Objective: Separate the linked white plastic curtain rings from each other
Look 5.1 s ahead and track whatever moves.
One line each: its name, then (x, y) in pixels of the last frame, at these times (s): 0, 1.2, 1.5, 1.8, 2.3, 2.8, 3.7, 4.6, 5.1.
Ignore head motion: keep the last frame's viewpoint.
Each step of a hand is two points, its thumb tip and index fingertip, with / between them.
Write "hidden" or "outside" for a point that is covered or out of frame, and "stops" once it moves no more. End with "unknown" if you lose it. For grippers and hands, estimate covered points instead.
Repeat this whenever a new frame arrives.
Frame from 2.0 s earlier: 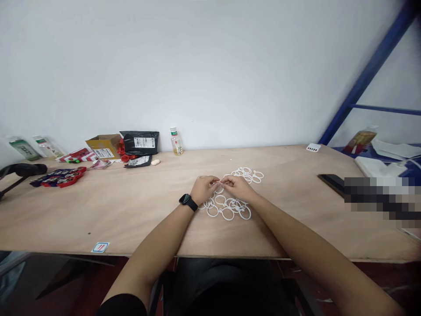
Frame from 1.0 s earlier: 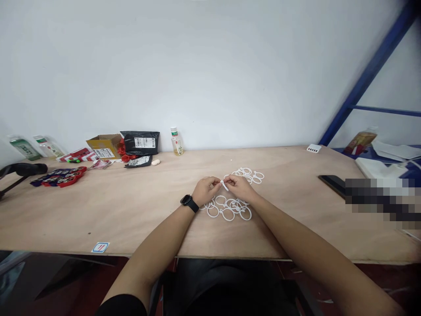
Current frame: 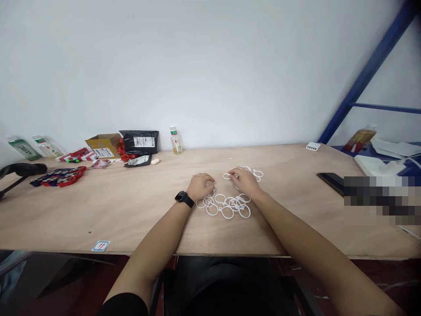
white plastic curtain ring: hidden (221, 186) (233, 176) (232, 172) (232, 170) (232, 170) hidden hidden hidden
white plastic curtain ring: hidden hidden hidden (208, 194) (220, 187) (220, 187) (230, 172) (231, 168) hidden
white plastic curtain ring: hidden hidden hidden hidden hidden hidden (211, 192) (220, 188) (237, 175)
left hand: (212, 185)/(215, 183) (221, 182)/(221, 183) (209, 179)/(212, 177) (206, 188)/(206, 186) (219, 183)/(220, 183) (221, 182)/(220, 184) (209, 190)/(210, 190) (221, 184)/(222, 185) (226, 192)/(226, 185)
right hand: (231, 175)/(228, 174) (220, 180)/(221, 182) (233, 172)/(231, 173) (232, 174)/(231, 174) (221, 180)/(219, 181) (221, 180)/(221, 182) (231, 172)/(228, 172) (220, 182)/(222, 183) (237, 171)/(234, 171)

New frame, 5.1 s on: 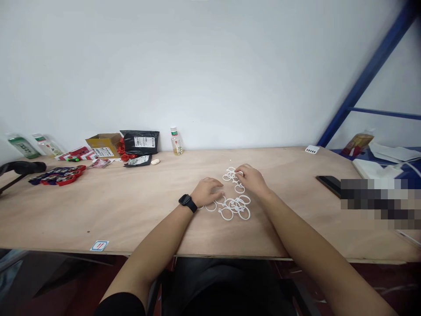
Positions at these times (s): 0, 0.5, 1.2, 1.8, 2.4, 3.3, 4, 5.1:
white plastic curtain ring: hidden (239, 201) (224, 183) (228, 182) (226, 189) (222, 184) (226, 180) hidden
white plastic curtain ring: hidden hidden (222, 191) (220, 185) (218, 184) (219, 184) (214, 187) (221, 185)
left hand: (225, 193)/(225, 186) (223, 198)/(227, 195) (221, 186)/(223, 183) (214, 184)/(215, 185) (213, 182)/(213, 183) (218, 181)/(219, 174) (212, 182)/(216, 182) (220, 182)/(220, 180)
right hand: (237, 173)/(234, 172) (244, 198)/(239, 198) (227, 181)/(226, 182) (228, 178)/(227, 178) (224, 188)/(225, 188) (222, 186)/(222, 186) (227, 180)/(225, 174) (222, 181)/(220, 179)

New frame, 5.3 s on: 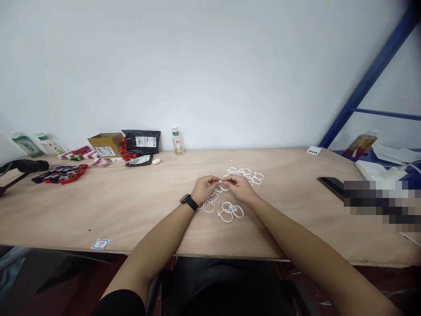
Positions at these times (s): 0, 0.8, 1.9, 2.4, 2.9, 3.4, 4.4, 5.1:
white plastic curtain ring: hidden hidden (216, 189) (221, 185) (219, 183) (227, 179) hidden hidden
white plastic curtain ring: hidden hidden hidden hidden hidden (214, 193) (219, 185) (226, 180)
left hand: (221, 182)/(221, 180) (220, 182)/(217, 180) (215, 190)/(214, 188) (220, 182)/(220, 183) (220, 180)/(220, 181) (214, 189)/(216, 189) (220, 181)/(221, 181) (214, 192)/(214, 192)
right hand: (223, 181)/(220, 180) (222, 181)/(220, 180) (220, 191)/(216, 189) (222, 182)/(219, 182) (221, 181)/(219, 179) (229, 181)/(225, 178) (222, 182)/(220, 183) (225, 184)/(221, 183)

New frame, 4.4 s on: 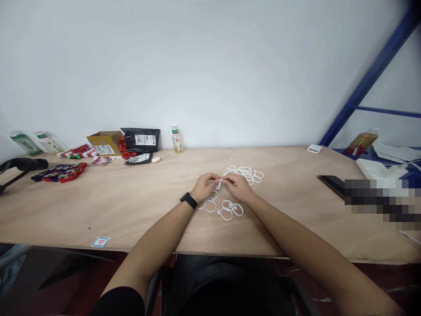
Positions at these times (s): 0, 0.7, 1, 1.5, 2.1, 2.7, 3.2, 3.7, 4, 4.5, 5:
white plastic curtain ring: (226, 214) (226, 214) (226, 214) (226, 214) (226, 214) (220, 204) stops
white plastic curtain ring: (237, 210) (237, 210) (237, 210) (237, 210) (237, 210) (230, 204) (227, 193) (223, 189) (224, 187) (224, 186) (227, 179)
white plastic curtain ring: (227, 205) (227, 205) (227, 205) (227, 205) (227, 205) (222, 195) (219, 191) stops
white plastic curtain ring: (219, 184) (226, 179) hidden hidden hidden hidden hidden hidden hidden hidden hidden
white plastic curtain ring: hidden (212, 195) (214, 186) (218, 187) (231, 174) hidden hidden hidden hidden hidden hidden
left hand: (220, 180)/(220, 180) (213, 191)/(214, 191) (212, 183)/(213, 184) (221, 182)/(220, 184) (221, 195)/(219, 177) (221, 204)/(220, 182) (215, 189)/(221, 189) (223, 184)/(223, 184) (222, 182)/(220, 183) (222, 182)/(219, 185) (218, 185)/(221, 185)
right hand: (221, 180)/(220, 182) (225, 183)/(221, 182) (221, 189)/(218, 187) (222, 183)/(220, 184) (234, 172)/(231, 169) (227, 203)/(225, 202) (224, 190)/(220, 191) (224, 184)/(219, 183) (222, 181)/(221, 182) (222, 181)/(222, 182) (226, 179)/(225, 179)

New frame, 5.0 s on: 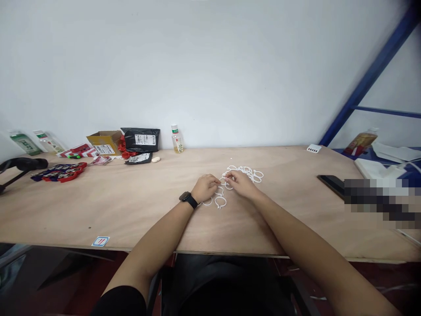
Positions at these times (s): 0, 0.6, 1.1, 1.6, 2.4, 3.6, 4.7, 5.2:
white plastic curtain ring: (220, 202) (220, 202) (220, 202) (220, 202) (220, 202) (221, 179) (220, 181) hidden
white plastic curtain ring: (219, 190) (220, 189) (220, 182) (221, 183) (231, 178) hidden hidden hidden
left hand: (217, 185)/(221, 185) (217, 190)/(221, 187) (219, 180)/(220, 179) (221, 180)/(221, 179) (218, 177)/(218, 177) (218, 180)/(219, 179) (221, 180)/(221, 181) (204, 167)/(207, 170)
right hand: (226, 179)/(225, 178) (226, 189)/(221, 190) (221, 183)/(221, 184) (221, 179)/(220, 179) (229, 176)/(226, 175) (223, 180)/(223, 182) (221, 180)/(219, 177) (211, 200)/(205, 192)

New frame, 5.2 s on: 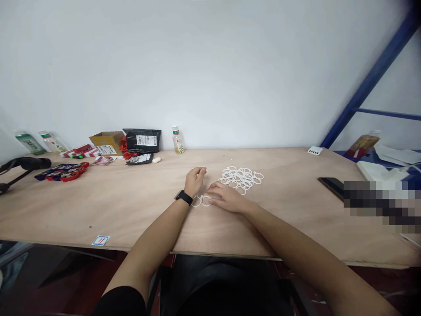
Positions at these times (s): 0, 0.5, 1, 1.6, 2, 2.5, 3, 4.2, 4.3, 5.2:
white plastic curtain ring: (206, 201) (219, 178) (219, 184) (218, 185) (219, 183) (222, 182) hidden hidden hidden hidden
white plastic curtain ring: (196, 202) (196, 202) (196, 202) (196, 202) (196, 202) (196, 202) (213, 189) (218, 185) (218, 185) (222, 189)
left hand: (204, 168)/(207, 170) (214, 176)/(216, 179) (219, 179)/(220, 181) (220, 180)/(219, 182) (220, 179)/(219, 181) (202, 166)/(207, 168) (209, 171)/(210, 175) (220, 180)/(220, 182) (220, 181)/(220, 183) (229, 199)/(220, 175)
right hand: (211, 200)/(205, 193) (219, 186)/(218, 186) (219, 190)/(217, 194) (220, 181)/(219, 182) (221, 180)/(220, 181) (220, 185)/(215, 183) (218, 191)/(215, 194) (219, 181)/(222, 182) (219, 181)/(222, 183) (230, 171)/(230, 167)

